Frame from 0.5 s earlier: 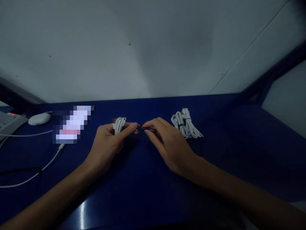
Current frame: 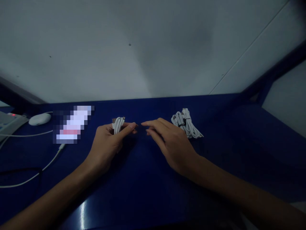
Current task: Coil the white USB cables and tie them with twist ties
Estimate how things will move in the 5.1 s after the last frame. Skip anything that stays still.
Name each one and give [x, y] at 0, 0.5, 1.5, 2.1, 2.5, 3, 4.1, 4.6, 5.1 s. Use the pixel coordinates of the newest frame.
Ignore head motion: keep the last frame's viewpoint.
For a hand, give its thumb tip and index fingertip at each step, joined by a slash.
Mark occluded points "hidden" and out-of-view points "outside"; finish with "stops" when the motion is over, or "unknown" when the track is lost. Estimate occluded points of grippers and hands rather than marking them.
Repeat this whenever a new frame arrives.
white USB cable: [118, 126] [119, 126] [122, 132] [140, 132] [144, 135] [144, 135] [148, 133] [148, 135] [147, 137]
left hand: [138, 121]/[135, 131] [137, 124]/[135, 128] [125, 119]/[134, 119] [150, 133]/[154, 118] [152, 135]/[156, 119] [147, 128]/[153, 121] [146, 130]/[147, 130] [143, 126]/[147, 120] [138, 121]/[157, 129]
right hand: [149, 131]/[141, 126] [148, 132]/[146, 133] [155, 129]/[150, 130] [143, 132]/[143, 139] [145, 130]/[146, 140] [145, 126]/[140, 132] [152, 124]/[157, 136] [156, 125]/[154, 133] [153, 124]/[150, 129]

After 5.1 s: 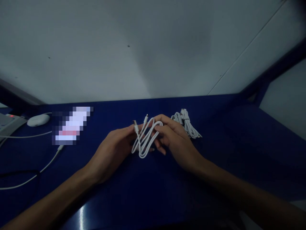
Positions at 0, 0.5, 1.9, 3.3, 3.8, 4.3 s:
white USB cable: [146, 137] [139, 135] [141, 134] [142, 136] [145, 137] [146, 137]
left hand: [138, 122]/[157, 129] [148, 133]/[149, 123] [128, 117]/[136, 126] [133, 122]/[139, 131] [135, 123]/[142, 130] [139, 124]/[148, 124]
right hand: [152, 125]/[149, 130] [143, 131]/[150, 129] [152, 118]/[148, 126] [143, 130]/[141, 132] [145, 125]/[147, 131] [149, 122]/[152, 134]

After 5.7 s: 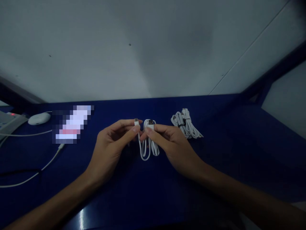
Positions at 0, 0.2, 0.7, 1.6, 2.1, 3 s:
left hand: [142, 126]/[143, 125] [140, 126]/[143, 126] [140, 126]/[143, 126] [143, 128]/[146, 127] [144, 128]/[146, 131] [146, 132]/[150, 130]

